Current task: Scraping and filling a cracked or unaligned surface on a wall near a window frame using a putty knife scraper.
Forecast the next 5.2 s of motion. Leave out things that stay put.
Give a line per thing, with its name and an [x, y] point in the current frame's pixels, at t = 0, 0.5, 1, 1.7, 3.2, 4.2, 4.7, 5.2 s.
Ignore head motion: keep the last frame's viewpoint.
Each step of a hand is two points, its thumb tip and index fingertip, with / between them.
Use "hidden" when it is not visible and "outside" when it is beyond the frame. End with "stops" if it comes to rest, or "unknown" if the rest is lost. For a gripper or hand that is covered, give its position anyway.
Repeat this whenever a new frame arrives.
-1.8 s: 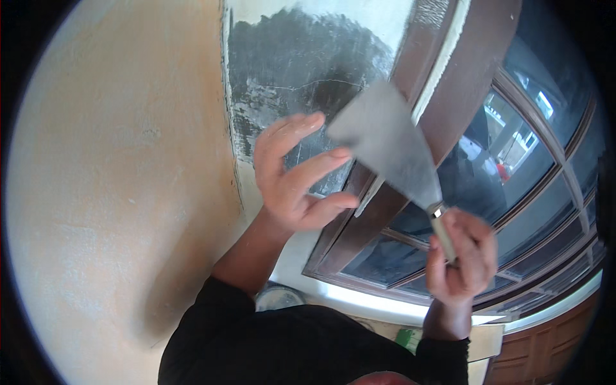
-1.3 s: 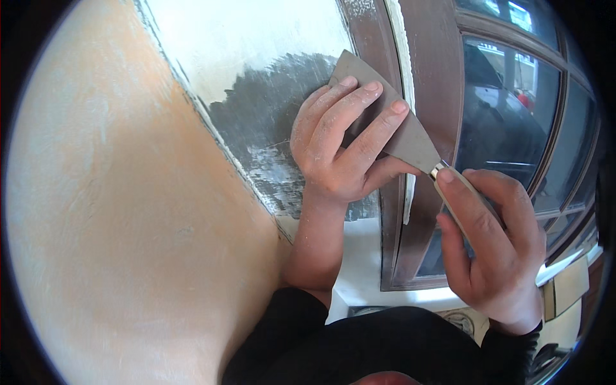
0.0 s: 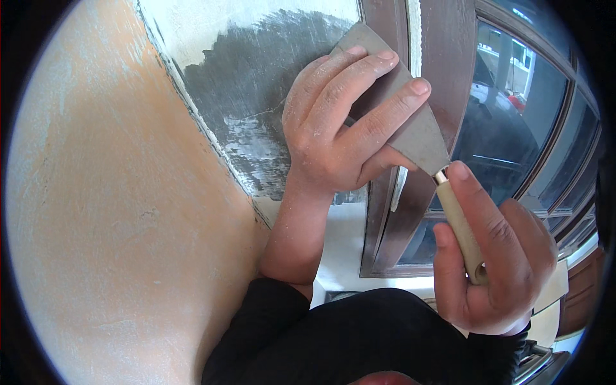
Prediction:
metal putty knife with beige handle: [425, 150] [426, 149] [419, 163] [423, 160] [425, 143] stops
left hand: [418, 172]/[410, 82] [422, 164]/[418, 89] [414, 176]/[403, 94] [413, 178]/[405, 95] [414, 166]/[395, 78] [405, 157]/[391, 74] [422, 166]/[407, 81] [416, 162]/[390, 71]
right hand: [460, 232]/[456, 175] [461, 236]/[456, 172] [452, 246]/[455, 182] [454, 237]/[451, 182] [470, 227]/[466, 162] [472, 221]/[466, 160] [464, 219]/[454, 154] [468, 216]/[458, 156]

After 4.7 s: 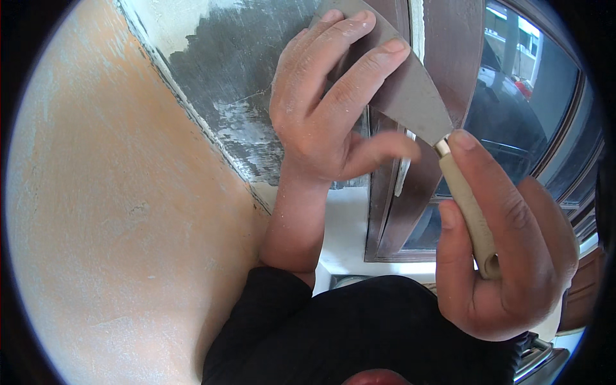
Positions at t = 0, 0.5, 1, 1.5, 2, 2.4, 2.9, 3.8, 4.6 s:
left hand: [429, 151]/[411, 56] [423, 147]/[392, 47] [428, 150]/[404, 44] [409, 143]/[381, 40] [423, 148]/[401, 47] [420, 151]/[399, 51] unknown
right hand: [475, 211]/[467, 139] [479, 209]/[471, 142] [480, 212]/[466, 143] [471, 201]/[462, 126] [480, 217]/[469, 149] [472, 216]/[463, 143] [475, 207]/[472, 138] [479, 214]/[474, 142] [474, 197]/[463, 130]

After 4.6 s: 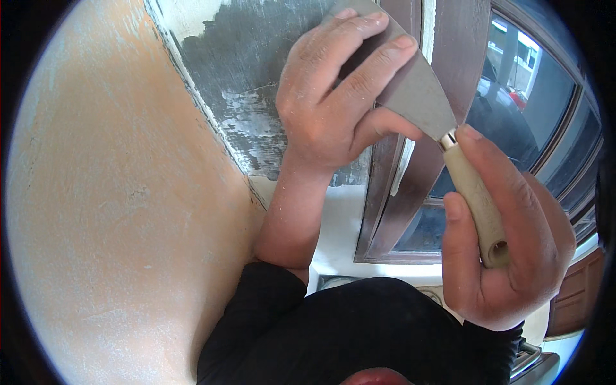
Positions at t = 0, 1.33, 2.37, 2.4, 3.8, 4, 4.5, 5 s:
metal putty knife with beige handle: [434, 116] [419, 105] [424, 103] [423, 102] [412, 95] [413, 92] [418, 94] [415, 100]
left hand: [417, 143]/[393, 46] [420, 133]/[385, 37] [412, 124]/[376, 29] [412, 125]/[377, 30] [407, 126]/[369, 28] [412, 125]/[382, 33] [406, 119]/[373, 24] [410, 123]/[383, 36]
right hand: [473, 193]/[468, 131] [472, 197]/[458, 136] [474, 195]/[462, 129] [474, 195]/[462, 130] [464, 187]/[453, 123] [464, 184]/[453, 117] [466, 187]/[453, 121] [464, 189]/[449, 123]

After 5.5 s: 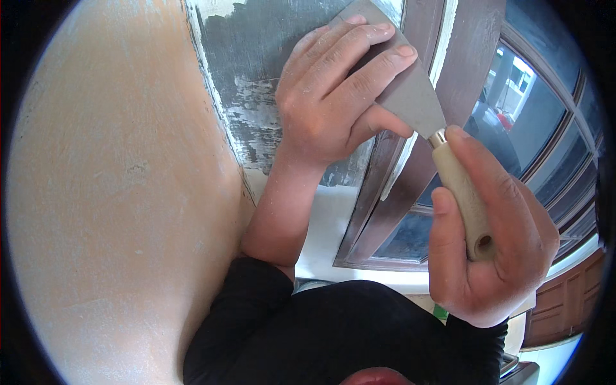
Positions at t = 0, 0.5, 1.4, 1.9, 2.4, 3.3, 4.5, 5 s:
metal putty knife with beige handle: [426, 118] [425, 107] [418, 106] [414, 107] [405, 104] [417, 196] [374, 305] [387, 322]
left hand: [417, 134]/[404, 52] [411, 125]/[394, 45] [408, 124]/[393, 43] [406, 123]/[390, 48] [403, 123]/[384, 43] [406, 208]/[405, 85] [350, 311]/[344, 310] [365, 338]/[361, 330]
right hand: [460, 195]/[457, 135] [460, 187]/[454, 130] [449, 186]/[445, 129] [449, 187]/[445, 129] [439, 186]/[442, 131] [438, 250]/[450, 219] [397, 306]/[381, 298] [400, 325]/[398, 315]

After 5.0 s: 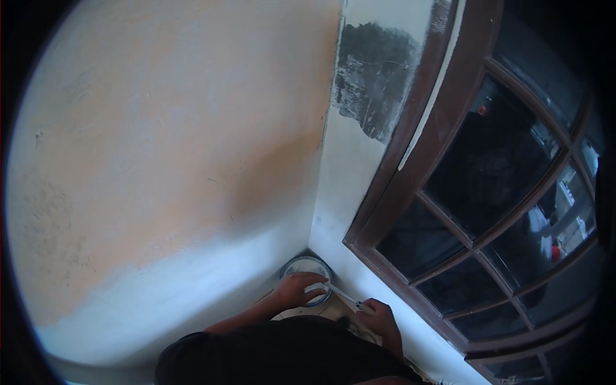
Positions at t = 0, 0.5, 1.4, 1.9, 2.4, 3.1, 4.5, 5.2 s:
metal putty knife with beige handle: [348, 298] [285, 309] [343, 289] [367, 278] [362, 255] [356, 250] [351, 242] [373, 241]
left hand: [323, 293]/[325, 283] [260, 306]/[264, 288] [329, 285]/[323, 264] [369, 275]/[358, 251] [355, 242]/[346, 216] [336, 235]/[339, 228] [325, 229]/[328, 213] [333, 194]/[346, 190]
right hand: [356, 313]/[361, 306] [292, 316]/[304, 311] [351, 297]/[349, 291] [375, 287]/[371, 281] [373, 275]/[374, 265] [361, 273]/[368, 263] [362, 264]/[366, 247] [385, 263]/[391, 250]

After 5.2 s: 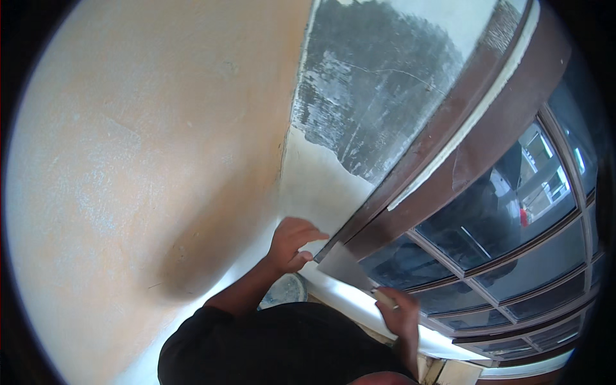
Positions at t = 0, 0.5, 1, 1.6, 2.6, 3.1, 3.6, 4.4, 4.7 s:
metal putty knife with beige handle: [360, 280] [487, 179] [467, 160] [460, 151] [459, 147] [455, 151] [460, 139] [457, 139] [454, 140]
left hand: [315, 256]/[325, 236] [387, 190]/[420, 107] [453, 160]/[466, 115] [447, 157]/[470, 111] [441, 155]/[467, 106] [440, 154]/[468, 103] [434, 145]/[458, 97] [435, 141]/[456, 92] [426, 143]/[454, 90]
right hand: [376, 303]/[381, 290] [488, 234]/[507, 212] [468, 219]/[489, 186] [449, 218]/[471, 181] [440, 222]/[467, 183] [438, 226]/[467, 186] [451, 206]/[483, 159] [456, 204]/[483, 158] [450, 205]/[481, 161]

